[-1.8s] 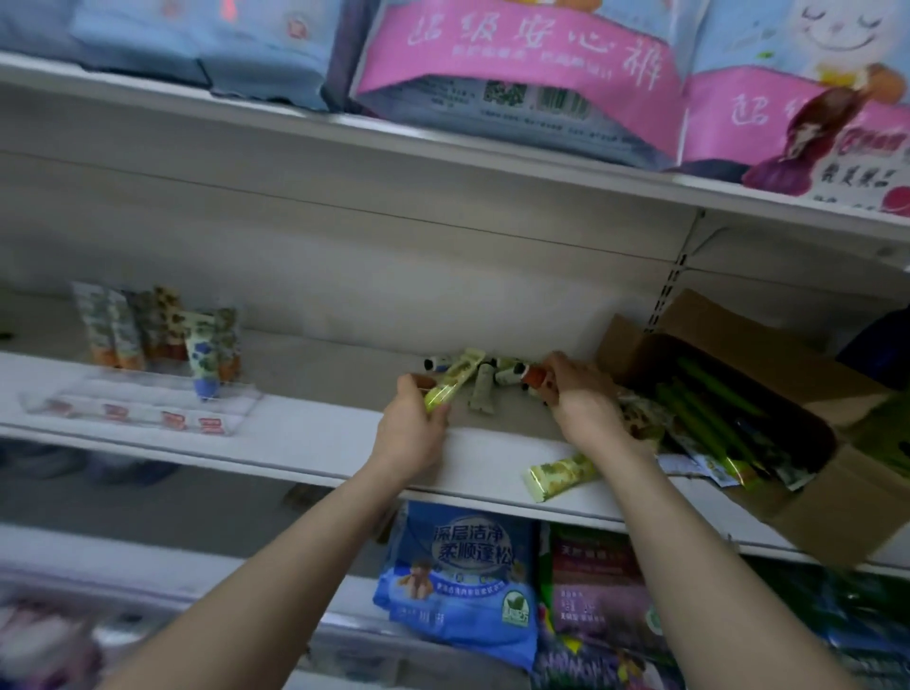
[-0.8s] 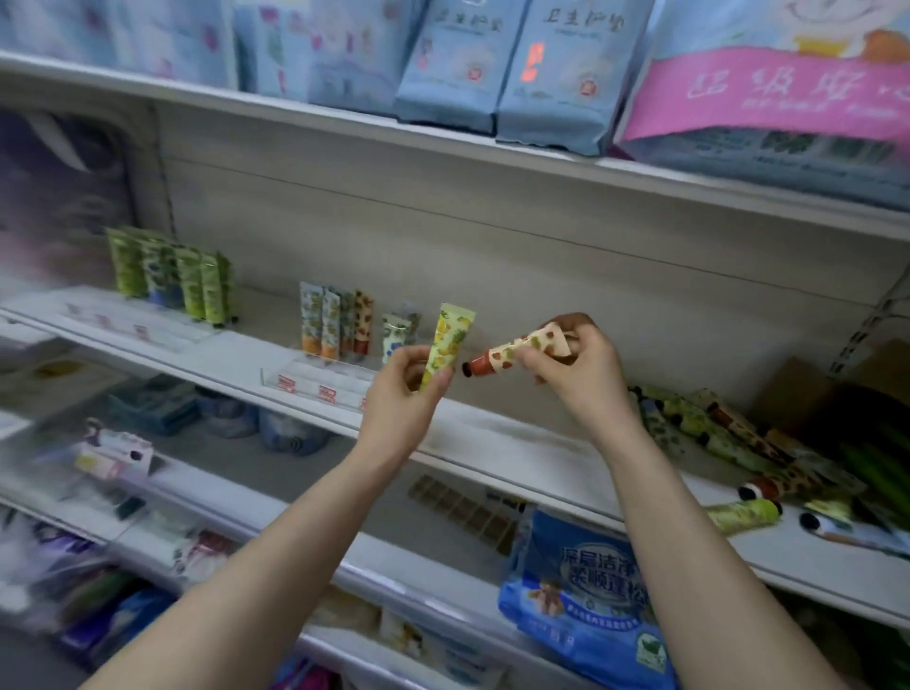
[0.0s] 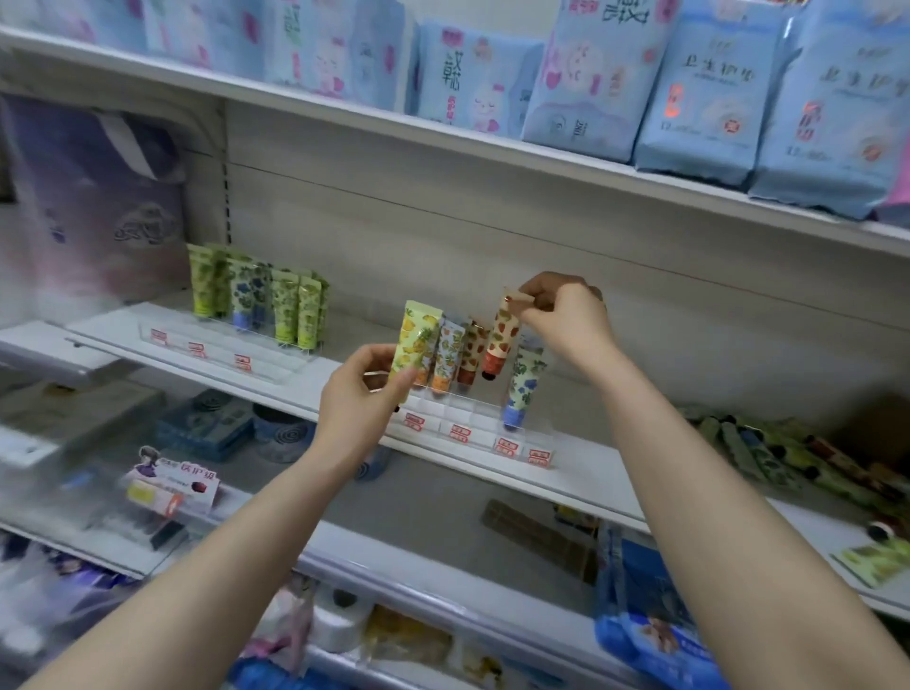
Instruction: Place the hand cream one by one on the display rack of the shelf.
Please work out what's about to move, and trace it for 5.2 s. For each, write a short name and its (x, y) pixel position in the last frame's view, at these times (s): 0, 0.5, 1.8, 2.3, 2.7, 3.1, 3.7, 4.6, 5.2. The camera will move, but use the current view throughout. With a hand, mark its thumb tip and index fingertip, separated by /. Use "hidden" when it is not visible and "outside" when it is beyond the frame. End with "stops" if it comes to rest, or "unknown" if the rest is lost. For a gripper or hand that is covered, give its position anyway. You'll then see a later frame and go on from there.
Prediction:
yellow-green pineapple-print hand cream tube: (414, 346) (401, 327) (350, 324) (220, 281) (206, 265) (218, 279) (223, 288) stops
cream strawberry-print hand cream tube: (502, 334) (495, 341) hidden hidden hidden hidden hidden hidden (495, 358)
left hand: (411, 365)/(406, 354) (402, 342)/(397, 330) (347, 343)/(348, 326) (197, 314)/(198, 297) (151, 303)/(157, 284) (155, 304)/(169, 289) (160, 261)/(172, 250) (550, 348)/(565, 331) (732, 454)/(746, 435)
right hand: (512, 303)/(513, 300) (500, 314)/(503, 312) (353, 289)/(355, 289) (229, 243)/(232, 247) (214, 231)/(209, 235) (224, 252)/(212, 252) (236, 243)/(223, 244) (603, 369)/(601, 369) (878, 536)/(838, 495)

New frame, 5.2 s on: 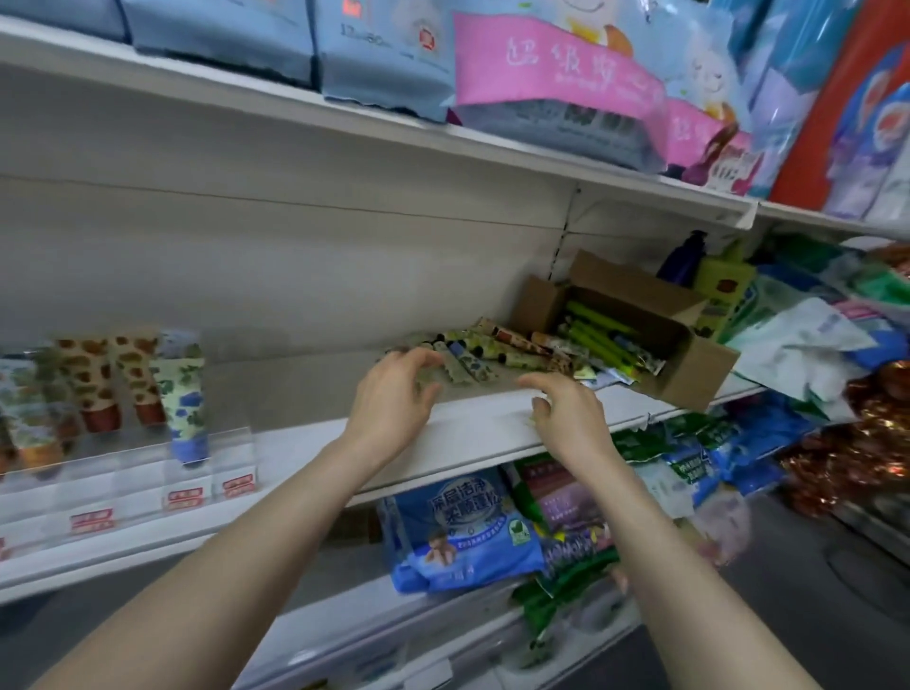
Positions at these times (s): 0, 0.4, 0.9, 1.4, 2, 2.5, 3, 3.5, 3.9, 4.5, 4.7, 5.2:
yellow-green pineapple-print hand cream tube: hidden hidden (439, 377) (434, 353) (410, 452) outside hidden hidden hidden hidden hidden outside
yellow-green pineapple-print hand cream tube: (532, 416) (546, 411) (508, 368) (514, 340) (472, 418) (101, 598) hidden outside outside outside outside outside
left hand: (436, 381)/(443, 358) (436, 367)/(438, 358) (435, 369)/(432, 355) (433, 349)/(433, 354) (390, 437)/(397, 420) outside unknown
right hand: (543, 399)/(515, 378) (581, 410)/(538, 389) (512, 391)/(522, 369) (506, 349)/(504, 349) (441, 410)/(426, 411) (92, 558)/(91, 554) outside outside outside outside outside outside

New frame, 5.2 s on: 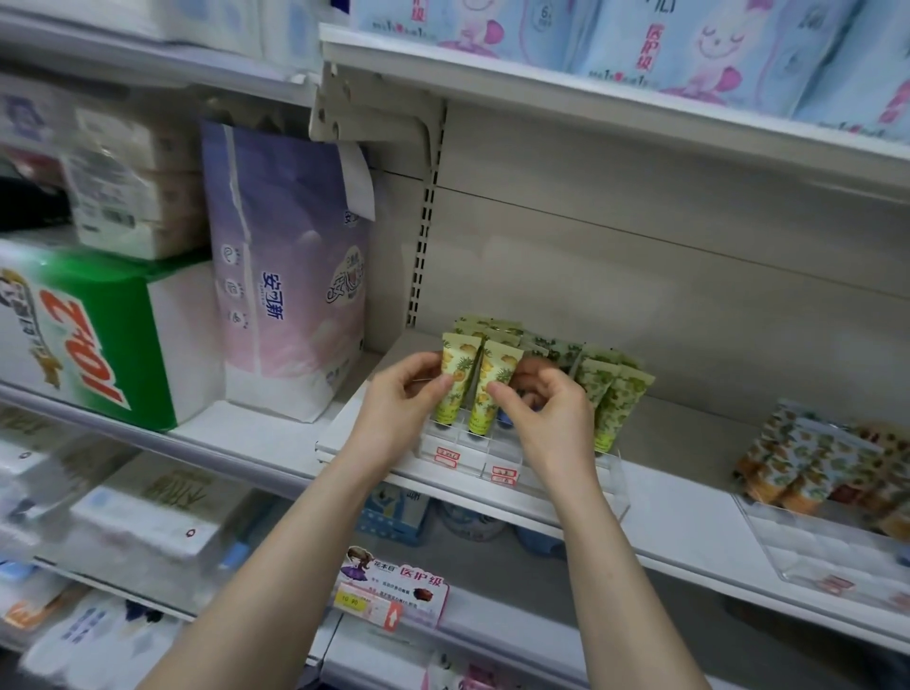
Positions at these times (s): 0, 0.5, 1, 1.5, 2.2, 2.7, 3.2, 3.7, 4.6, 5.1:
left hand: (451, 378)/(458, 358) (441, 375)/(446, 353) (499, 299)/(507, 275) (782, 391)/(811, 371) outside outside outside outside outside outside
right hand: (488, 378)/(505, 382) (492, 383)/(505, 367) (571, 315)/(576, 306) (838, 409)/(842, 395) outside outside outside outside outside outside

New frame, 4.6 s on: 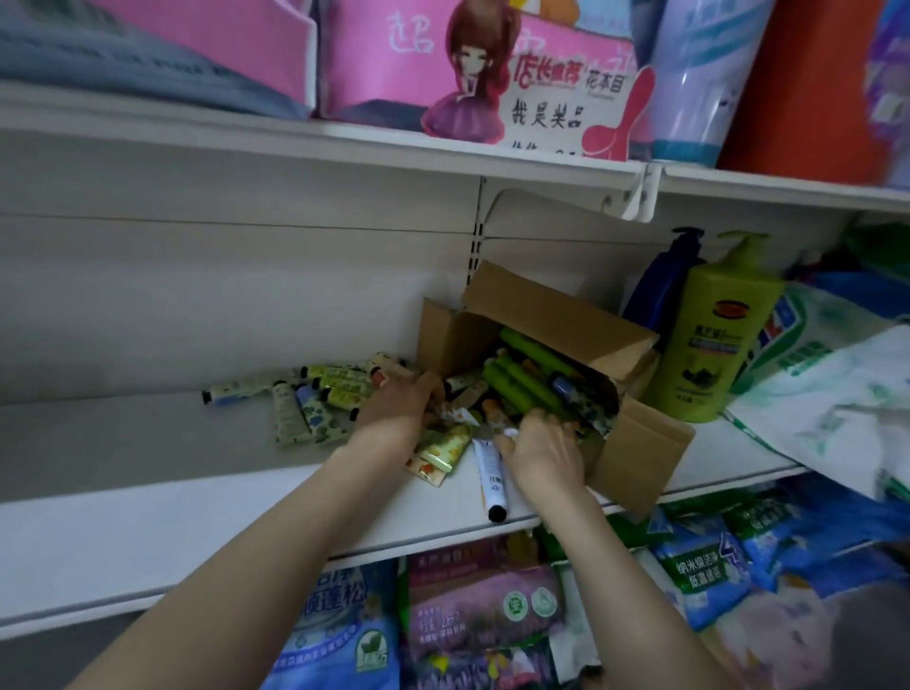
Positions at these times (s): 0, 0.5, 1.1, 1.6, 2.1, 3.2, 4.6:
pale blue orange-print hand cream tube: hidden (421, 361) (290, 410) outside outside outside outside
pale blue orange-print hand cream tube: (502, 423) (501, 389) (369, 392) outside outside outside outside
left hand: (431, 406)/(440, 394) (425, 373)/(420, 368) (289, 412)/(300, 395) outside outside outside outside
right hand: (505, 429)/(527, 426) (504, 391)/(517, 385) (365, 380)/(380, 363) outside outside outside outside

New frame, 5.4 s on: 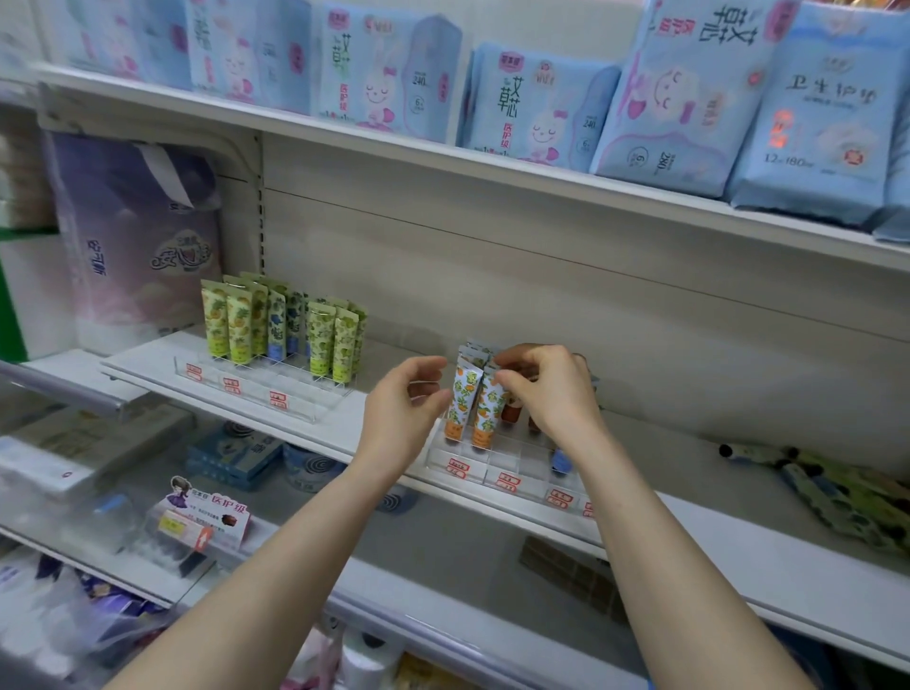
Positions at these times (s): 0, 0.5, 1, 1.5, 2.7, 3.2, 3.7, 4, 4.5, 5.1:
pale blue orange-print hand cream tube: outside outside outside hidden outside (844, 510) (647, 455) (548, 428) (463, 401) (452, 416)
cream strawberry-print hand cream tube: outside outside outside outside outside (765, 478) (576, 423) (465, 404) (401, 395) (426, 385)
left hand: (449, 391)/(446, 361) (535, 399)/(545, 374) (731, 483)/(748, 457) outside outside/(890, 521) (787, 509)/(772, 496) (594, 454)/(578, 439) (477, 432)/(462, 421) (402, 420)/(394, 409) (429, 410)/(421, 397)
right hand: (500, 370)/(498, 358) (585, 385)/(579, 376) (812, 488)/(799, 472) outside outside (843, 494)/(843, 490) (647, 440)/(640, 435) (543, 418)/(547, 411) (460, 396)/(465, 397) (465, 393)/(474, 379)

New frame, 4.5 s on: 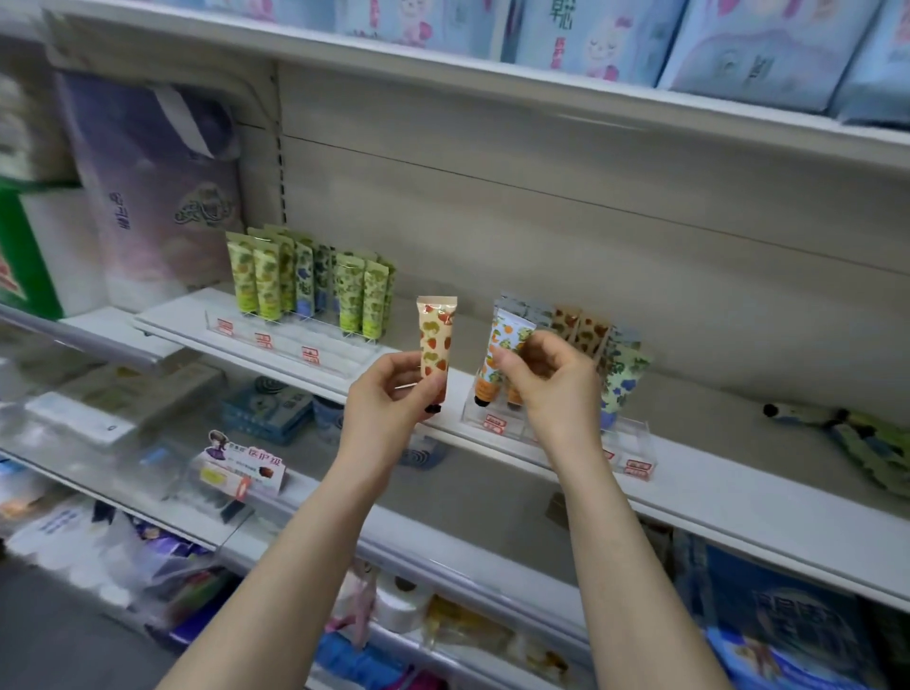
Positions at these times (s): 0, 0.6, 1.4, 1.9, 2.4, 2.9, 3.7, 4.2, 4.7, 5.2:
pale blue orange-print hand cream tube: (502, 356) (491, 370) (501, 387) (501, 387) (501, 387) (501, 387) (501, 387) hidden hidden hidden
cream strawberry-print hand cream tube: (435, 350) (463, 339) (621, 285) (560, 339) (556, 352) (558, 348) (561, 356) stops
pale green blueberry-print hand cream tube: hidden hidden hidden hidden hidden hidden hidden hidden (876, 469) (888, 420)
left hand: (439, 374)/(429, 364) (468, 364)/(458, 351) (549, 309)/(549, 298) (538, 326)/(537, 316) (538, 334)/(535, 317) (556, 340)/(545, 313) (790, 395)/(791, 371) (899, 467)/outside (865, 459)/(882, 441) (885, 428)/(882, 422)
right hand: (499, 350)/(504, 351) (504, 347)/(513, 332) (642, 246)/(642, 241) (568, 303)/(568, 303) (560, 323)/(556, 316) (587, 312)/(581, 307) (833, 412)/(830, 394) outside outside outside

